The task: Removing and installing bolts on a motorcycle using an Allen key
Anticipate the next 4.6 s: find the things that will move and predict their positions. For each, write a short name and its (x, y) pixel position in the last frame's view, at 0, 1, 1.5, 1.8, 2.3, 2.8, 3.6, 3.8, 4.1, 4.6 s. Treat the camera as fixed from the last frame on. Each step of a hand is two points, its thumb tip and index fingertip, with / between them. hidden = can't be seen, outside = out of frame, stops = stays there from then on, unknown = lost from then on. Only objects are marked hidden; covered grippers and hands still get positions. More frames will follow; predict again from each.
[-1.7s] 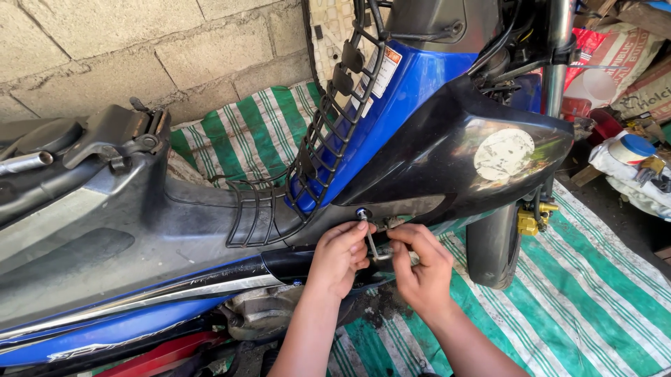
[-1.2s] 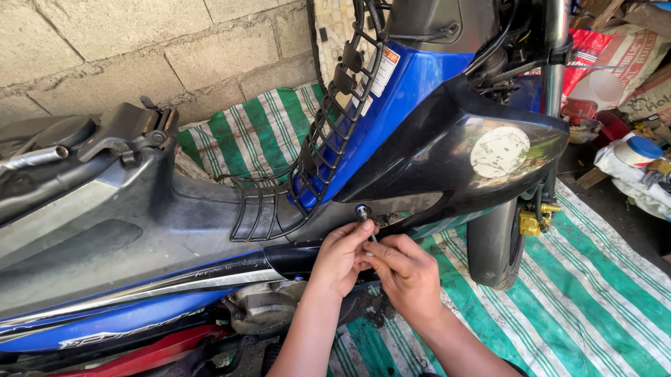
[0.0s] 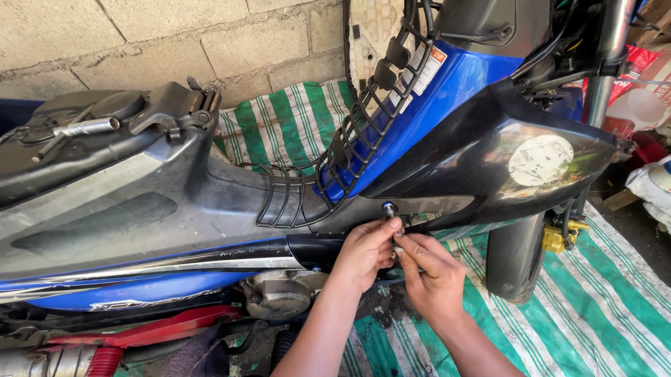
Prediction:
left hand: (399, 218)/(396, 233) (393, 219)/(405, 223) (393, 217)/(395, 230) (382, 213)/(395, 220) (387, 214)/(383, 203) (387, 212)/(391, 209) (394, 219)/(398, 227) (391, 220)/(403, 224) (396, 221)/(395, 233) (391, 221)/(406, 223)
right hand: (405, 249)/(398, 234) (404, 242)/(399, 242) (402, 256)/(403, 228) (399, 242)/(406, 242) (401, 240)/(404, 245) (395, 239)/(391, 242) (424, 240)/(412, 230) (393, 250)/(406, 237) (395, 247)/(392, 237) (398, 244)/(405, 245)

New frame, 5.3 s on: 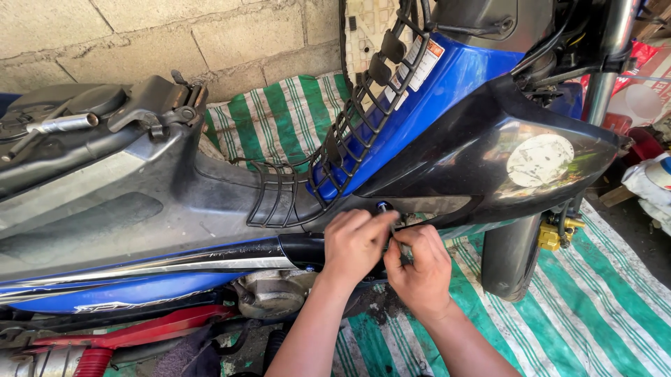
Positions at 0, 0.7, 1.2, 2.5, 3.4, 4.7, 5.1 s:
silver L-shaped Allen key: (393, 232) (394, 236) (393, 247) (384, 272) (356, 318) (308, 279) (308, 269)
bolt with blue washer: (383, 207) (383, 208) (384, 209) (374, 245) (252, 313) hidden hidden
left hand: (385, 219)/(395, 215) (385, 223)/(399, 222) (386, 222)/(393, 222) (349, 236)/(358, 228) (256, 278)/(265, 292) (298, 277)/(297, 276) (297, 268)/(298, 271)
right hand: (399, 238)/(398, 240) (395, 246)/(395, 245) (384, 248)/(391, 242) (376, 295)/(376, 284) (376, 306)/(352, 305) (319, 273)/(307, 281) (316, 266)/(303, 272)

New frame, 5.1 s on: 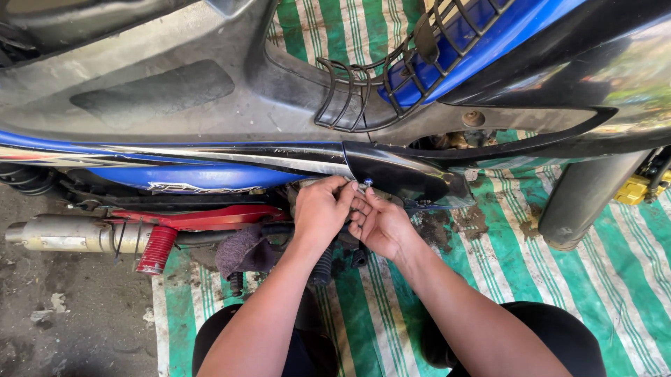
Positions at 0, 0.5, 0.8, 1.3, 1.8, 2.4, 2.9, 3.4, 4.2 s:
silver L-shaped Allen key: (361, 190) (359, 188) (356, 190) (369, 195) (364, 207) (373, 208) stops
left hand: (352, 185)/(352, 189) (354, 177)/(350, 189) (343, 184)/(340, 192) (356, 189)/(360, 197) (370, 179)/(372, 188) (367, 180)/(370, 187) (370, 182)/(371, 191) (376, 193)/(374, 199) (374, 191)/(378, 191)
right hand: (367, 189)/(352, 193) (367, 188)/(355, 194) (364, 188)/(353, 197) (364, 201)/(364, 202) (370, 218)/(369, 222) (373, 211)/(375, 208) (372, 209)/(374, 204) (370, 212)/(374, 205) (381, 209)/(370, 204)

